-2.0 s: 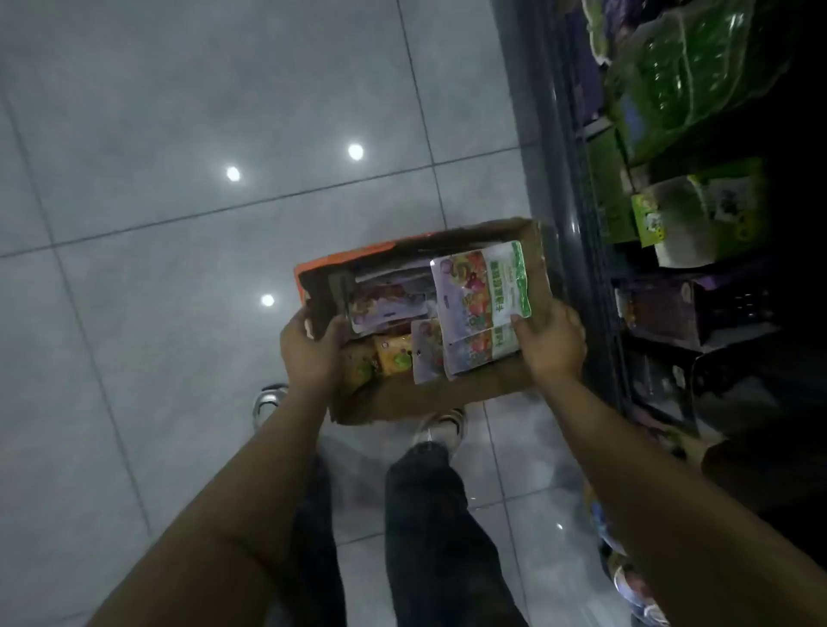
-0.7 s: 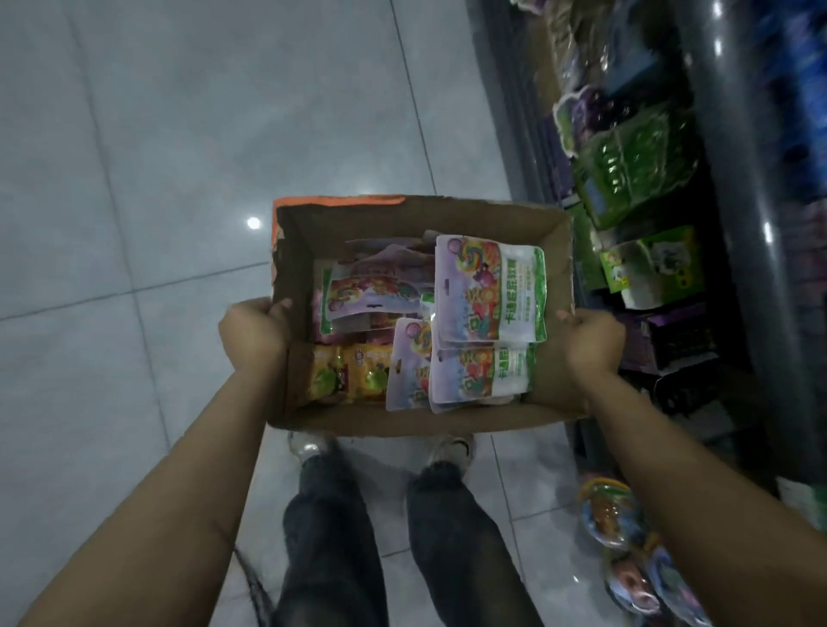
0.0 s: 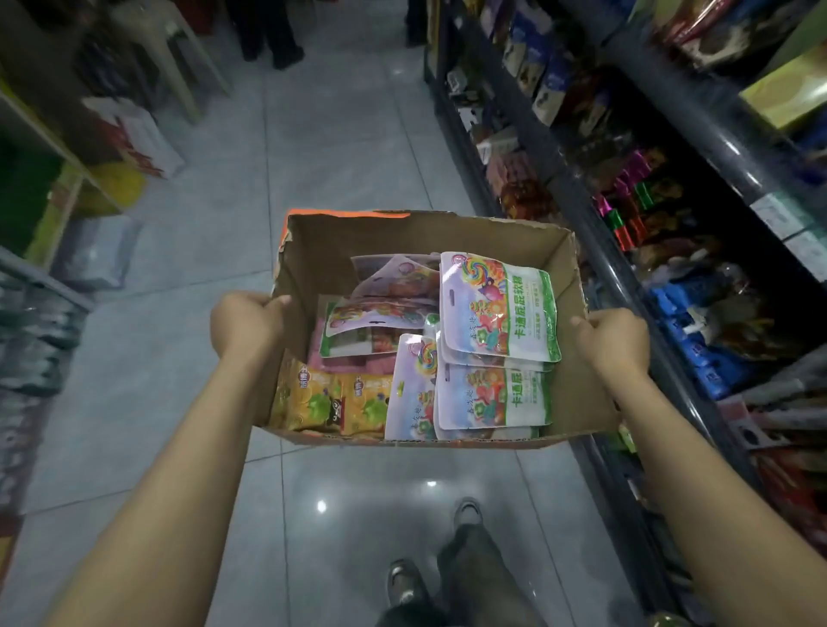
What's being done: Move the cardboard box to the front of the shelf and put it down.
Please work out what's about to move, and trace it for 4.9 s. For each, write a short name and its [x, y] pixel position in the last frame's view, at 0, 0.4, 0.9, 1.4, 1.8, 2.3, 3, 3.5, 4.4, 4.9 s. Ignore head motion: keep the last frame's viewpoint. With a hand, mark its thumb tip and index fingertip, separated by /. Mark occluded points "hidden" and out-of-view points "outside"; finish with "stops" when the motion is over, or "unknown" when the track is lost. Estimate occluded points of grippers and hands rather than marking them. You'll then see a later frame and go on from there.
open cardboard box with orange edge: [429, 331] [397, 230] [378, 125] [356, 24] outside outside outside outside [383, 49] [390, 95]
left hand: [285, 292]/[277, 322] [259, 186]/[250, 206] [262, 72]/[260, 92] outside outside outside outside outside [384, 3]/outside [388, 52]/[387, 55]
right hand: [579, 315]/[586, 344] [522, 184]/[527, 200] [475, 59]/[480, 61] outside outside outside outside outside [391, 39]/[382, 35] [396, 85]/[389, 89]

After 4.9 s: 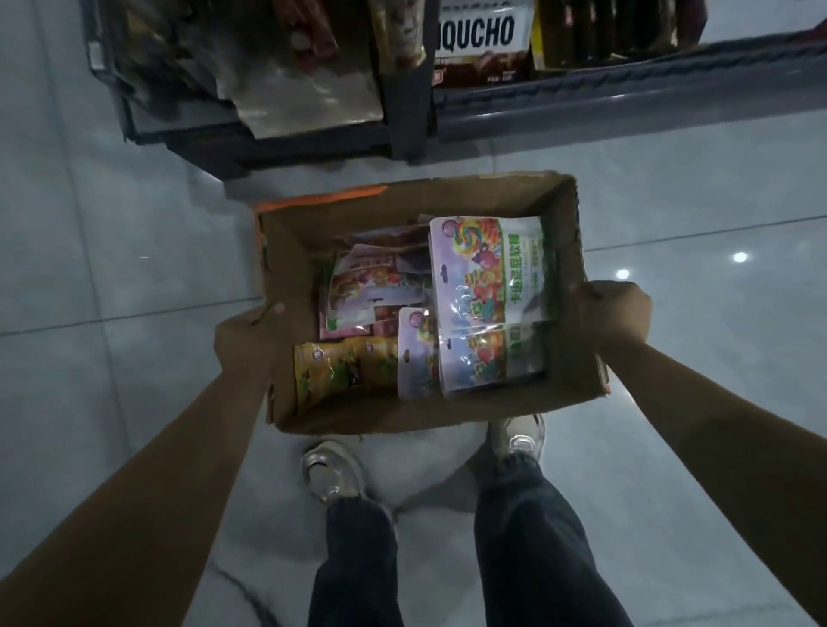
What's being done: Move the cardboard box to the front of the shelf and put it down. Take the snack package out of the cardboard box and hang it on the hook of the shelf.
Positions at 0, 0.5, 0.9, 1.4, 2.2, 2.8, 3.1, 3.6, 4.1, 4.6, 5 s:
lilac and green candy pouches: [488, 273] [488, 273] [488, 273] [490, 257] [534, 235] hidden hidden hidden hidden hidden hidden
left hand: [282, 303]/[268, 309] [298, 299]/[288, 302] [348, 291]/[316, 291] [455, 294]/[442, 288] [504, 247]/[497, 259] unknown
right hand: [585, 286]/[585, 313] [568, 285]/[570, 310] [541, 289]/[548, 282] [485, 280]/[485, 255] [538, 232]/[543, 200] unknown

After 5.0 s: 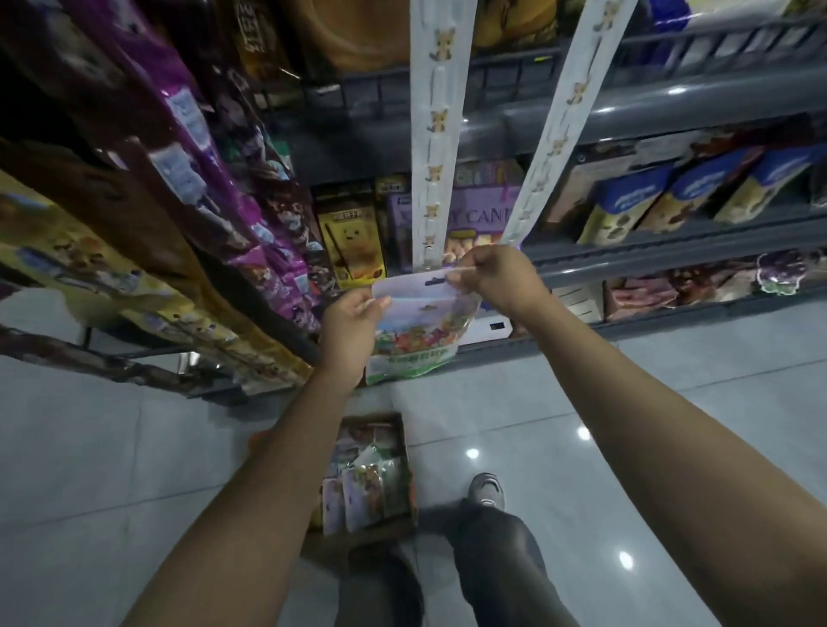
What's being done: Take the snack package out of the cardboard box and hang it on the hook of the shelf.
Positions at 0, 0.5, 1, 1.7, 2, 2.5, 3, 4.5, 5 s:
lilac and green candy pouches: [419, 326] [421, 311] [420, 329] [417, 322] [411, 312] [397, 335] [428, 329] [431, 278] [434, 277]
left hand: [386, 299]/[378, 315] [382, 282]/[389, 281] [379, 283]/[385, 286] [380, 295]/[388, 303] [375, 303]/[371, 281] [365, 319]/[374, 305] [397, 284]/[410, 269] [430, 209]/[428, 232] [429, 203]/[416, 247]
right hand: [449, 274]/[461, 283] [427, 267]/[444, 268] [424, 274]/[433, 291] [425, 275]/[426, 279] [430, 263]/[434, 267] [433, 269]/[437, 267] [460, 285]/[456, 279] [442, 236]/[454, 247] [441, 232]/[451, 237]

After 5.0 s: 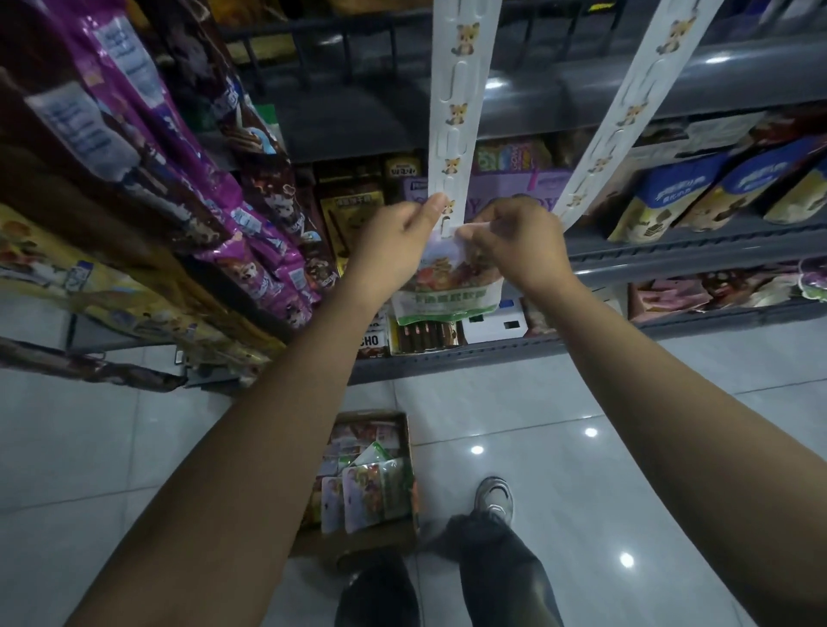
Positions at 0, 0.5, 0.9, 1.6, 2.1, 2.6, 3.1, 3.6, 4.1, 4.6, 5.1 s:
lilac and green candy pouches: [447, 274] [433, 255] stops
lilac and green candy pouches: [375, 493] [375, 493] [375, 493] [368, 489] [366, 498] [351, 480] [300, 455] [248, 467] [279, 465] [500, 439] [526, 396]
left hand: [447, 189]/[429, 241] [370, 289]/[372, 261] [369, 429]/[375, 419] [349, 484]/[345, 479] [354, 493]/[351, 499] [343, 471]/[339, 469] [283, 436]/[249, 457] [175, 422]/[209, 410] [167, 277]/[194, 284] [347, 215]/[347, 239] [462, 326]/[456, 304]
right hand: [459, 224]/[471, 231] [432, 307]/[439, 280] [386, 434]/[391, 417] [381, 483]/[383, 469] [376, 488]/[372, 466] [357, 470]/[360, 472] [318, 422]/[323, 431] [333, 356]/[324, 381] [386, 219]/[462, 210] [616, 256]/[652, 230] [532, 297]/[566, 200]

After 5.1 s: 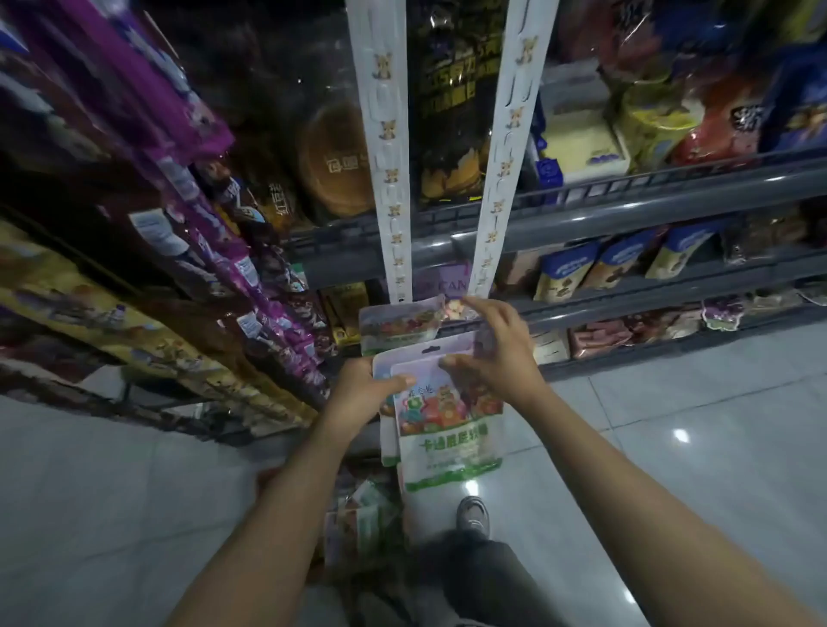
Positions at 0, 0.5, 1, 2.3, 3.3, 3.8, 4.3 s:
lilac and green candy pouches: [442, 411] [434, 392] [426, 372] [436, 360] [430, 374] [430, 385] [424, 365]
left hand: [410, 376]/[408, 363] [399, 355]/[397, 344] [395, 335]/[391, 329] [415, 296]/[413, 320] [416, 344]/[411, 331] [405, 346]/[401, 330] [401, 337]/[395, 324]
right hand: [444, 358]/[460, 305] [425, 349]/[435, 339] [425, 330]/[433, 323] [421, 329]/[444, 326] [422, 349]/[443, 347] [421, 344]/[441, 333] [434, 335]/[462, 322]

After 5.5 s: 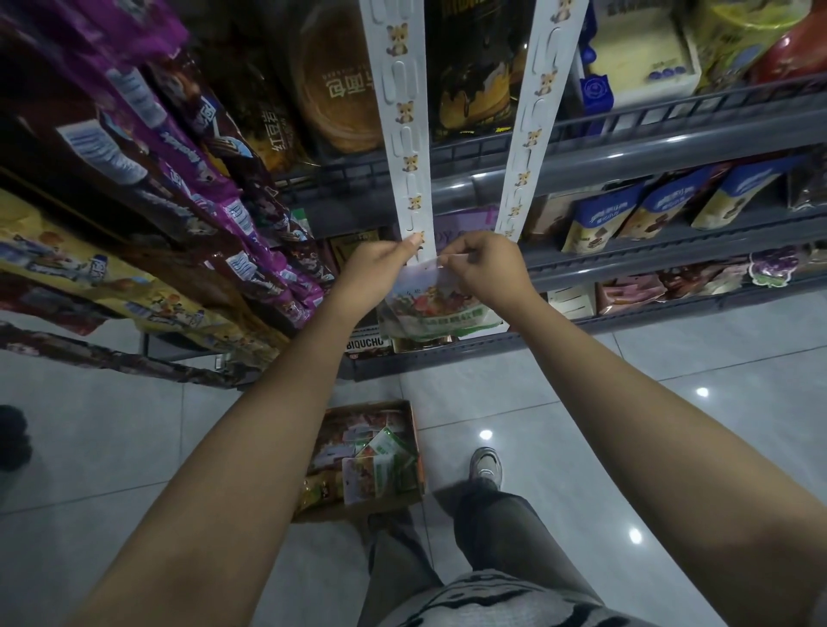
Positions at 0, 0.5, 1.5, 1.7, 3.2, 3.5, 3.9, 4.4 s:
lilac and green candy pouches: [437, 303] [440, 298] [417, 299] [416, 296] hidden hidden hidden hidden
left hand: [421, 234]/[426, 259] [419, 228]/[404, 266] [407, 275]/[403, 276] [399, 269]/[405, 272] [354, 467]/[359, 466] [363, 459]/[365, 455] [354, 468]/[347, 461] [358, 464]/[360, 469]
right hand: [444, 253]/[441, 259] [433, 239]/[439, 247] [427, 259]/[436, 265] [429, 254]/[432, 256] [377, 459]/[379, 453] [381, 457]/[381, 446] [369, 460]/[363, 438] [367, 456]/[367, 458]

